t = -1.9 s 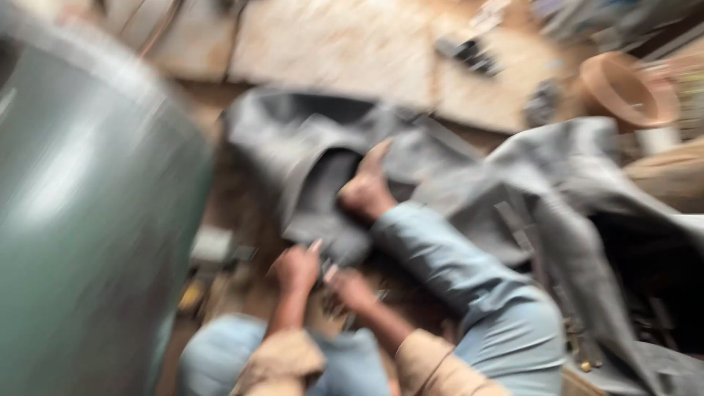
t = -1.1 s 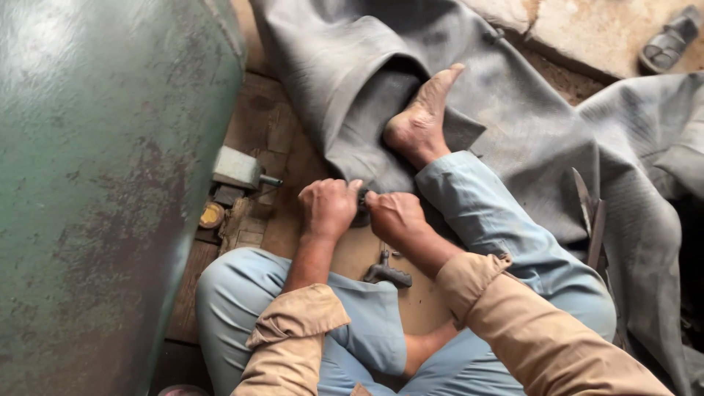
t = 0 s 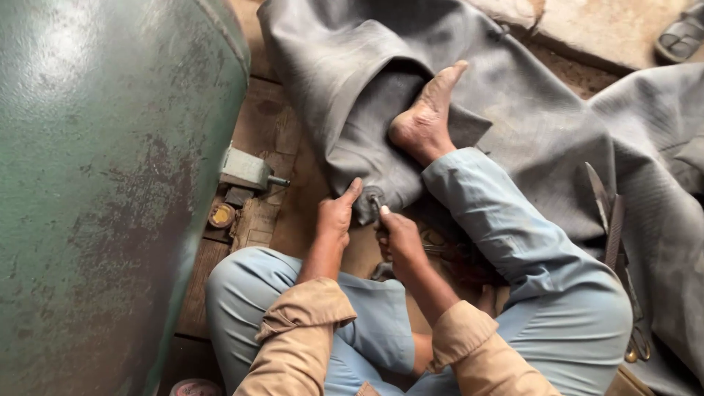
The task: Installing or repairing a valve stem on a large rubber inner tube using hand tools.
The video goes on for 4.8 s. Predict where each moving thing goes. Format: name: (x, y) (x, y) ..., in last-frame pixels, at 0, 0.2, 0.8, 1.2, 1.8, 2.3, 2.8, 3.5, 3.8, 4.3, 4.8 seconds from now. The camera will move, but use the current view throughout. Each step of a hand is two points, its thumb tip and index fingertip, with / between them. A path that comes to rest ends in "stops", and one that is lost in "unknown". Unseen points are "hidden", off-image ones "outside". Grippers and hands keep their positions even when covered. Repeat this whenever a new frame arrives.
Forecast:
grey rubber inner tube with valve: (418, 93) (408, 100) (404, 93) (402, 95) (406, 91) (438, 110) (451, 113) (424, 112) (433, 113) (447, 113) (438, 89)
bent metal valve stem: (377, 212) (376, 200) (379, 204) (375, 202) (391, 216) (397, 238) (399, 226) (377, 228) (378, 229) (393, 224) (415, 218)
T-handle metal tool: (383, 271) (383, 271) (383, 271) (383, 271) (383, 271) (383, 271) (409, 262) (695, 250) outside hidden hidden
left hand: (360, 181)/(359, 191) (359, 179)/(351, 198) (367, 206)/(364, 196) (369, 208)/(365, 199) (377, 207)/(375, 196) (382, 212)/(381, 213) (380, 197)/(377, 198) (360, 201)/(365, 198) (361, 197)/(362, 194) (387, 196)/(389, 196) (392, 196)/(393, 199)
right hand: (383, 210)/(378, 229) (383, 206)/(378, 224) (385, 203)/(384, 220) (388, 207)/(400, 201) (397, 215)/(387, 228) (455, 186)/(453, 185) (421, 279)/(409, 257) (656, 265)/(664, 238) outside (431, 256)/(423, 256) (430, 223)/(398, 231)

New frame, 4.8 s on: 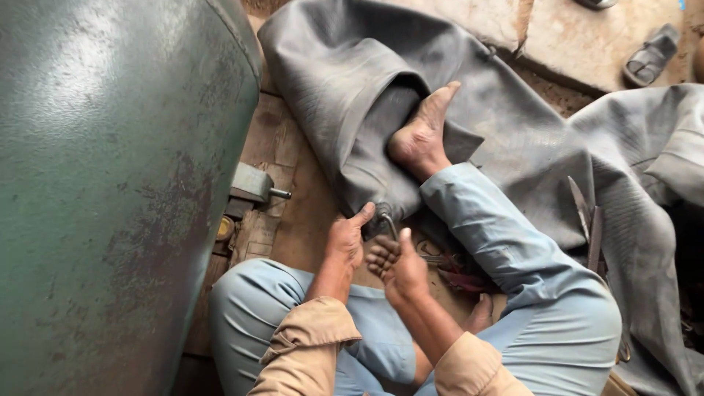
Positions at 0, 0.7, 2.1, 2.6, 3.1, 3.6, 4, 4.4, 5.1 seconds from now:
grey rubber inner tube with valve: (412, 105) (390, 110) (390, 103) (387, 105) (388, 106) (412, 115) (416, 117) (456, 114) (438, 123)
bent metal valve stem: (392, 228) (385, 211) (385, 244) (381, 248) (376, 252) (377, 250) (364, 224) (379, 155) (395, 230)
small steel wrench: (436, 260) (436, 260) (436, 260) (436, 260) (436, 260) (436, 260) (436, 260) (422, 253) (397, 242)
left hand: (370, 206)/(371, 209) (360, 203)/(362, 199) (362, 205)/(362, 200) (357, 204)/(356, 198) (363, 207)/(363, 202) (366, 208)/(366, 212) (360, 192)/(356, 195) (372, 133)/(370, 131) (384, 183)/(375, 187)
right hand: (406, 232)/(376, 241) (424, 176)/(410, 187) (388, 208)/(380, 225) (378, 222)/(392, 213) (389, 220)/(380, 227) (396, 306)/(397, 303) (442, 370)/(438, 353) outside (413, 255)/(410, 244)

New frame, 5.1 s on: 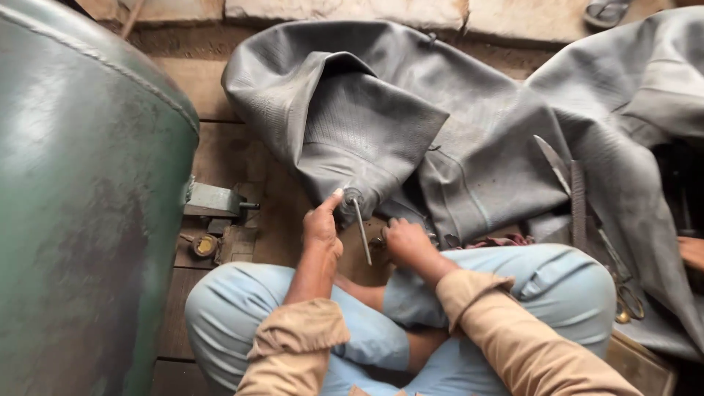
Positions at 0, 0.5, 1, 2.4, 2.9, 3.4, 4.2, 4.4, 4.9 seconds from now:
grey rubber inner tube with valve: (380, 121) (368, 114) (383, 117) (359, 107) (371, 113) (366, 114) (364, 118) (360, 114) (380, 105)
bent metal valve stem: (363, 231) (359, 229) (367, 223) (388, 238) (386, 239) (388, 235) (374, 242) (374, 228) (394, 220)
small steel wrench: (381, 239) (494, 164) (542, 197) stops
long steel knife: (556, 167) (556, 167) (556, 167) (554, 96) (569, 77) (577, 160) (660, 212) (655, 216) hidden
left hand: (339, 190)/(338, 194) (338, 187)/(334, 200) (346, 178)/(339, 194) (355, 206)/(366, 211) (356, 206)/(363, 210) (355, 202)/(363, 207) (347, 216)/(354, 216) (351, 210)/(358, 209) (363, 187)/(367, 188)
right hand: (395, 249)/(391, 238) (502, 179)/(497, 172) unknown

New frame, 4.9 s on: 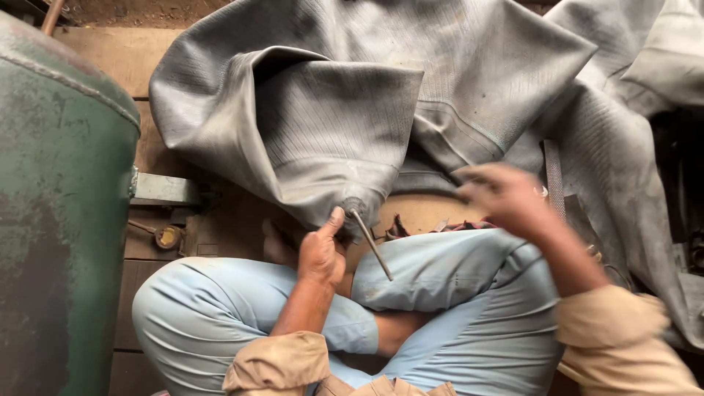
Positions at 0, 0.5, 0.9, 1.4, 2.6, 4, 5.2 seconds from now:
grey rubber inner tube with valve: (352, 105) (336, 103) (321, 111) (329, 109) (338, 104) (339, 110) (328, 113)
bent metal valve stem: (373, 244) (340, 236) (357, 244) (355, 247) (367, 232) (367, 227) (337, 249)
red cloth rag: (445, 228) (445, 228) (540, 198) (515, 212) stops
left hand: (335, 208)/(341, 206) (300, 195)/(308, 198) (313, 205)/(322, 202) (328, 216)/(329, 213) (346, 217)/(347, 216) (345, 210)/(346, 209) (305, 206)/(314, 203)
right hand: (464, 189)/(465, 170) (416, 211)/(421, 201) (590, 182)/(616, 161) (376, 227)/(380, 207) (546, 140)/(572, 142) (558, 142)/(624, 123) (352, 208)/(367, 185)

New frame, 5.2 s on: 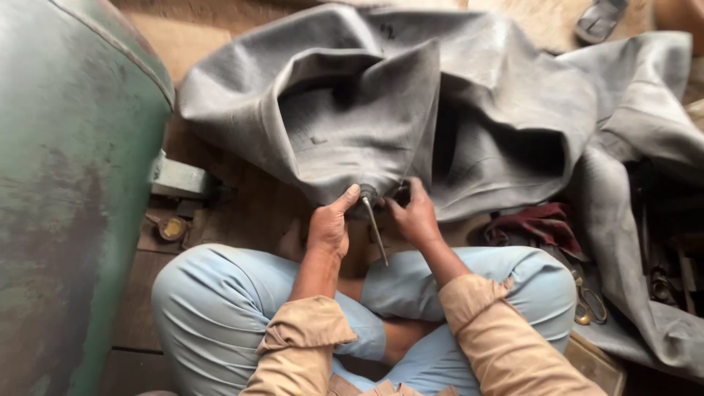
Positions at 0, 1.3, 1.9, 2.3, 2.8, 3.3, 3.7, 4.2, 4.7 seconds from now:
grey rubber inner tube with valve: (385, 116) (381, 114) (363, 115) (361, 117) (356, 120) (352, 118) (359, 121) (371, 112) (370, 113)
bent metal valve stem: (376, 231) (399, 250) (394, 227) (395, 233) (396, 242) (393, 254) (390, 264) (401, 254) (419, 233)
left hand: (356, 189)/(360, 189) (369, 204)/(376, 216) (380, 214)/(383, 219) (383, 215)/(387, 218) (384, 217)/(381, 212) (384, 217)/(383, 213) (388, 220)/(383, 220) (383, 215)/(386, 215) (380, 217)/(381, 214)
right hand: (388, 200)/(404, 183) (409, 218)/(399, 234) (400, 222)/(395, 238) (393, 225)/(408, 223) (405, 237)/(399, 251) (397, 239)/(411, 236) (387, 235)/(385, 241) (399, 270)/(372, 278) (450, 227)/(429, 225)

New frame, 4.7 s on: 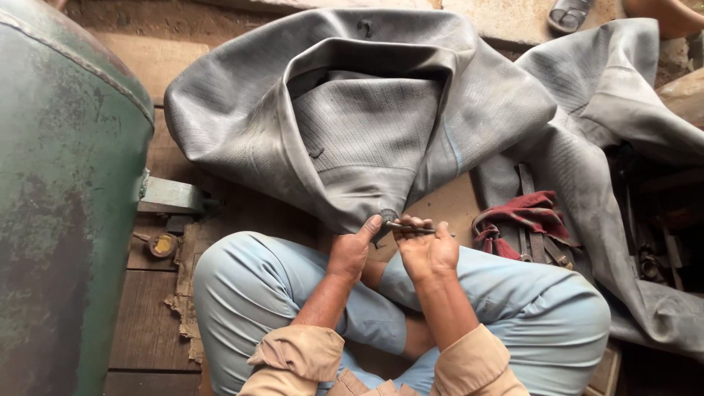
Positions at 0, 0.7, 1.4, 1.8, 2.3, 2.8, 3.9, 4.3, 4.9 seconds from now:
grey rubber inner tube with valve: (361, 110) (353, 112) (358, 117) (351, 122) (353, 118) (375, 122) (381, 118) (364, 121) (365, 120)
bent metal valve stem: (416, 229) (378, 263) (378, 265) (393, 235) (406, 233) (410, 248) (401, 234) (390, 234) (381, 257)
left hand: (377, 217)/(377, 213) (382, 220)/(387, 222) (385, 227)/(392, 239) (382, 223)/(381, 214) (378, 222)/(375, 209) (378, 233)/(384, 232) (377, 219)/(379, 218) (373, 215)/(375, 211) (368, 209)/(373, 208)
right hand: (447, 221)/(426, 220) (374, 283)/(379, 270) (409, 232)/(392, 238) (398, 234)/(401, 248) (414, 237)/(414, 229) (407, 259)/(416, 233) (398, 244)/(406, 236) (391, 239)/(385, 245) (415, 214)/(406, 219)

